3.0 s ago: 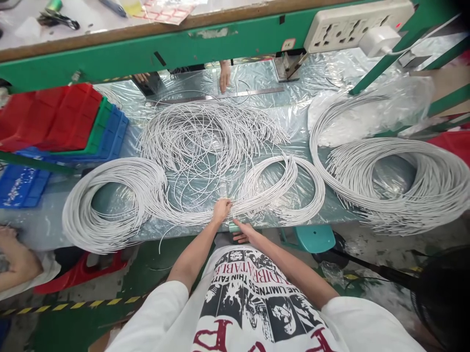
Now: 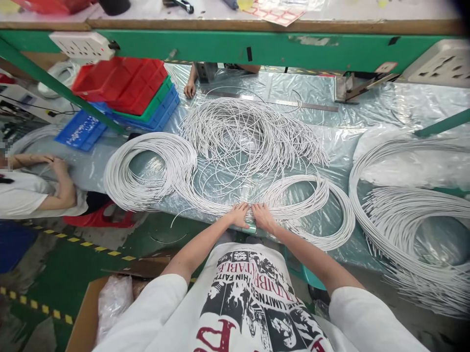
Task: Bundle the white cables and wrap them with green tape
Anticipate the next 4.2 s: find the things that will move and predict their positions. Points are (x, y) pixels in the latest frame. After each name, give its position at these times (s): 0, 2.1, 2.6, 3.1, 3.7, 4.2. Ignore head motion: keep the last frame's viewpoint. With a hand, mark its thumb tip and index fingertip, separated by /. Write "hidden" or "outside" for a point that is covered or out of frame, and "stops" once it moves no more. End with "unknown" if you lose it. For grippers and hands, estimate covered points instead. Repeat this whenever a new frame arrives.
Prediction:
bundle of white cables: (267, 207) (270, 201) (271, 203) (272, 210) (270, 216) (271, 219)
green tape roll: (250, 228) hidden hidden hidden (255, 211) (255, 214)
right hand: (256, 218)/(251, 208) (254, 212)/(250, 210) (254, 213)/(251, 214) (256, 223)/(254, 218) (255, 227)/(255, 218) (255, 229)/(254, 220)

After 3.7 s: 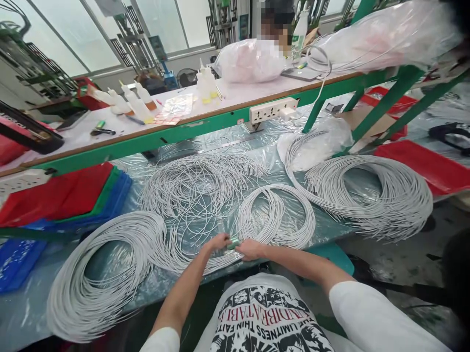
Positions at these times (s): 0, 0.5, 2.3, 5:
left hand: (234, 243)/(228, 245) (236, 252)/(233, 248) (239, 264)/(242, 262) (246, 263)/(248, 258)

